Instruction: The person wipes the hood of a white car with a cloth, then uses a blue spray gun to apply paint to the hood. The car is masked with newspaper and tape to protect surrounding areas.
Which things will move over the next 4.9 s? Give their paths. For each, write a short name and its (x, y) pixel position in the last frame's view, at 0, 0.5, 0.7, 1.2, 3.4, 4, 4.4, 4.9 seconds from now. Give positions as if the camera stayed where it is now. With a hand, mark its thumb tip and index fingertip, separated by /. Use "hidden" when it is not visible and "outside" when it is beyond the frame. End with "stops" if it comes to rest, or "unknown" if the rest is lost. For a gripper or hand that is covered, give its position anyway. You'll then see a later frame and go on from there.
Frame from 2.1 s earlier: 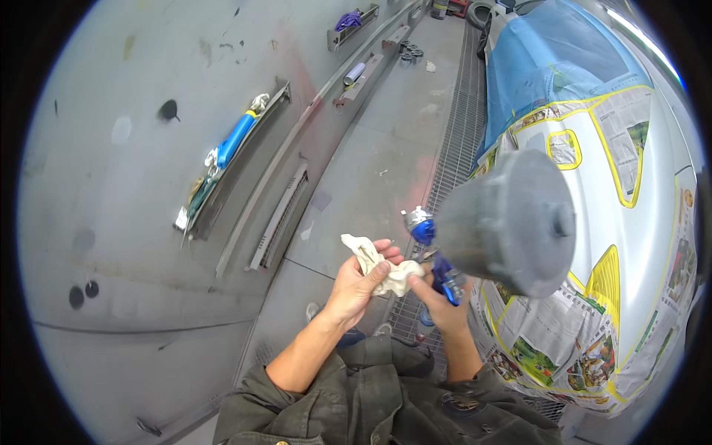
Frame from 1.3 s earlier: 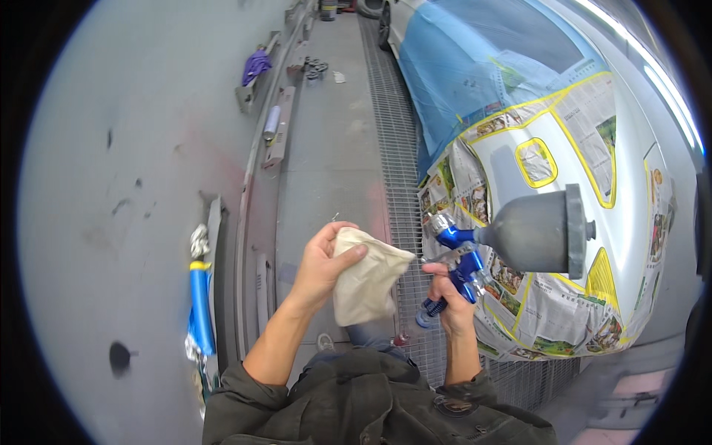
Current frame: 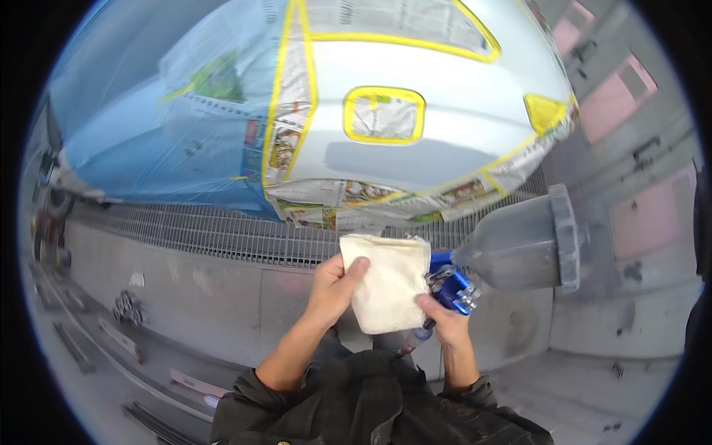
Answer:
blue spray gun with gray cup: (462, 261) (569, 339) (620, 353) (570, 370) (553, 390) (562, 387) (556, 387) (550, 393)
cream wiping cloth: (387, 283) (277, 269) (322, 274) (463, 349) (567, 356) (483, 370) (455, 382) (453, 382)
left hand: (363, 258)/(373, 257) (255, 253)/(261, 244) (298, 253)/(305, 257) (480, 330)/(483, 339) (547, 400)/(551, 404) (509, 385)/(515, 370) (484, 398)/(493, 384) (489, 387)/(484, 393)
right hand: (417, 298)/(432, 279) (555, 346)/(561, 335) (615, 356)/(618, 337) (554, 366)/(555, 364) (524, 380)/(533, 382) (547, 381)/(549, 379) (545, 377)/(545, 375) (540, 385)/(544, 382)

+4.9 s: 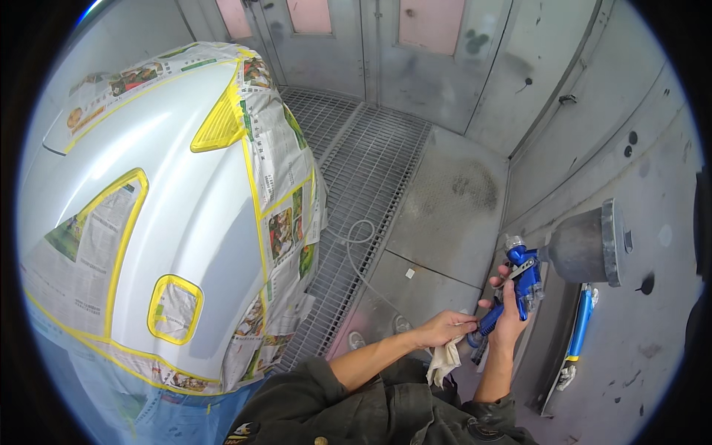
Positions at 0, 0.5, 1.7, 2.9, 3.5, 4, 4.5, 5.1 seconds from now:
blue spray gun with gray cup: (534, 258) (536, 261) (513, 259) (506, 256) (541, 260) (536, 256) (502, 247) (490, 241)
cream wiping cloth: (444, 359) (445, 362) (435, 365) (435, 363) (443, 354) (440, 347) (428, 360) (420, 260)
left hand: (476, 325)/(483, 326) (481, 333)/(482, 332) (473, 337)/(468, 322) (473, 336)/(464, 323) (478, 325)/(483, 325) (474, 323)/(475, 315) (469, 332)/(461, 312) (489, 295)/(490, 286)
right hand: (510, 281)/(514, 266) (514, 282)/(514, 273) (517, 296)/(521, 305) (499, 294)/(512, 289) (516, 280)/(518, 266) (508, 278)/(506, 270) (480, 275)/(482, 259) (473, 280)/(473, 268)

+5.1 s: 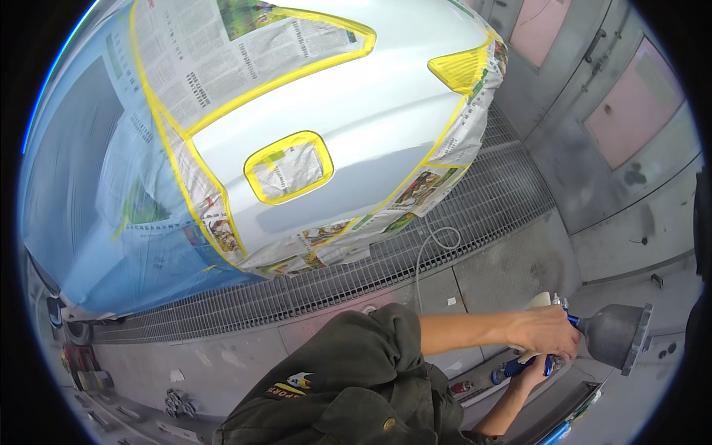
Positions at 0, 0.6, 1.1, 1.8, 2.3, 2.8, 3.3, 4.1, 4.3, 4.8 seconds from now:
blue spray gun with gray cup: (578, 327) (604, 347) (598, 354) (601, 345) (585, 346) (576, 334) (586, 344) (595, 337) (592, 334) (600, 328)
cream wiping cloth: (541, 301) (484, 380) (481, 381) (565, 343) (467, 393) (461, 389) (470, 378) (495, 366) (548, 337) (551, 351)
left hand: (561, 361)/(565, 355) (525, 377)/(524, 378) (519, 382)/(519, 381) (585, 376)/(594, 372) (504, 401)/(511, 376) (500, 395)/(502, 371) (511, 375)/(509, 378) (534, 351)/(535, 349) (570, 352)/(583, 348) (585, 356)/(590, 343)
right hand: (539, 345)/(543, 338) (581, 354)/(585, 347) (575, 357)/(575, 352) (569, 359)/(576, 353) (567, 358)/(574, 353) (559, 362)/(568, 365) (565, 352)/(567, 345) (571, 343)/(568, 342) (565, 345)/(564, 340) (570, 340)/(572, 336)

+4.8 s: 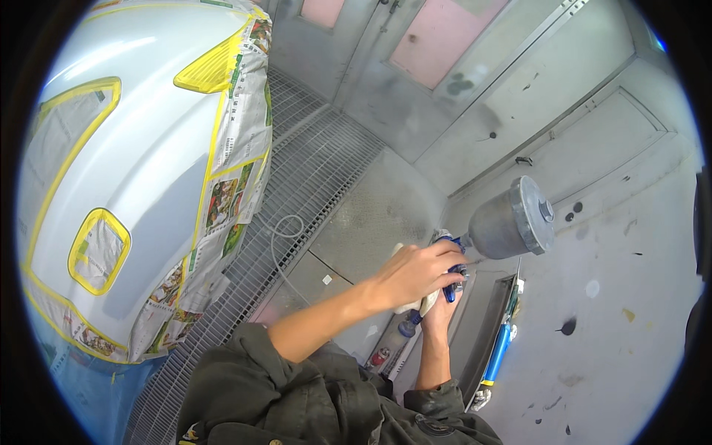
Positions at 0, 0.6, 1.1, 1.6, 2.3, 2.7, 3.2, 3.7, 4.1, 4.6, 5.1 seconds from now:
blue spray gun with gray cup: (461, 245) (411, 216) (353, 212) (236, 280) (211, 274) (220, 265) (236, 202) (236, 178) (220, 197) (257, 144) (279, 112)
cream wiping cloth: (412, 298) (347, 263) (298, 357) (204, 371) (156, 347) (140, 333) (75, 209) (87, 205) (87, 185) (180, 52) (175, 19)
left hand: (457, 282)/(456, 267) (408, 257)/(393, 254) (286, 359)/(279, 348) (202, 385)/(193, 371) (144, 360)/(145, 338) (132, 346)/(129, 323) (98, 204)/(79, 186) (106, 226)/(101, 198) (106, 208)/(102, 184) (195, 66)/(185, 65) (182, 37)/(188, 15)
right hand: (434, 271)/(436, 264) (387, 248)/(406, 225) (345, 238)/(343, 231) (247, 308)/(239, 302) (217, 310)/(215, 298) (222, 305)/(222, 287) (234, 236)/(233, 227) (233, 207)/(231, 200) (216, 224)/(212, 204) (252, 164)/(245, 159) (278, 125)/(269, 122)

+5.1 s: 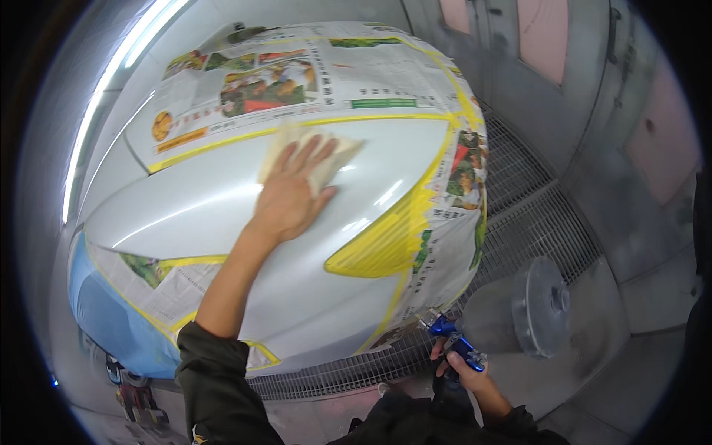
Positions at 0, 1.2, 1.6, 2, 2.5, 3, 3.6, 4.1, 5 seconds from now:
blue spray gun with gray cup: (459, 329) (377, 416) (375, 441) (424, 439) (373, 435) (369, 441) outside (368, 444) (375, 424)
cream wiping cloth: (309, 158) (214, 338) (343, 293) (340, 298) (209, 344) (292, 365) (332, 357) (248, 395) (220, 389)
left hand: (328, 191)/(331, 147) (239, 354)/(228, 333) (353, 317)/(363, 296) (350, 323)/(355, 300) (229, 351)/(213, 339) (311, 370)/(292, 358) (328, 363)/(333, 355) (248, 396)/(243, 389) (212, 366)/(210, 368)
right hand: (447, 355)/(442, 339) (358, 430)/(367, 409) outside/(366, 436) outside/(407, 443) outside/(367, 444) outside outside outside (358, 437)/(354, 432)

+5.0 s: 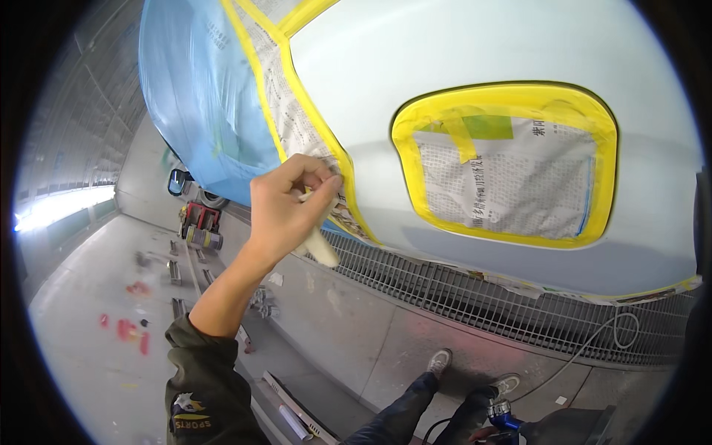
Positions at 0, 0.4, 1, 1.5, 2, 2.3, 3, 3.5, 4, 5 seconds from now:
blue spray gun with gray cup: (521, 428) (521, 424) (520, 426) (516, 432) (516, 433) (509, 434) outside outside outside hidden
cream wiping cloth: (317, 243) (331, 225) (349, 215) (346, 215) (337, 259) (361, 319) (559, 277) (436, 253) (556, 287) outside
left hand: (333, 178)/(324, 181) (338, 168)/(332, 167) (340, 158)/(332, 161) (336, 155)/(329, 161) (338, 207)/(330, 217) (346, 299)/(351, 295) (533, 287)/(571, 282) (423, 261)/(456, 261) (538, 290)/(571, 288) outside/(444, 437)
right hand: (480, 435)/(476, 422) (482, 433)/(476, 422) (483, 437)/(476, 429) (482, 441)/(475, 431) (482, 443)/(476, 433) outside/(473, 436) outside/(450, 439) outside outside outside

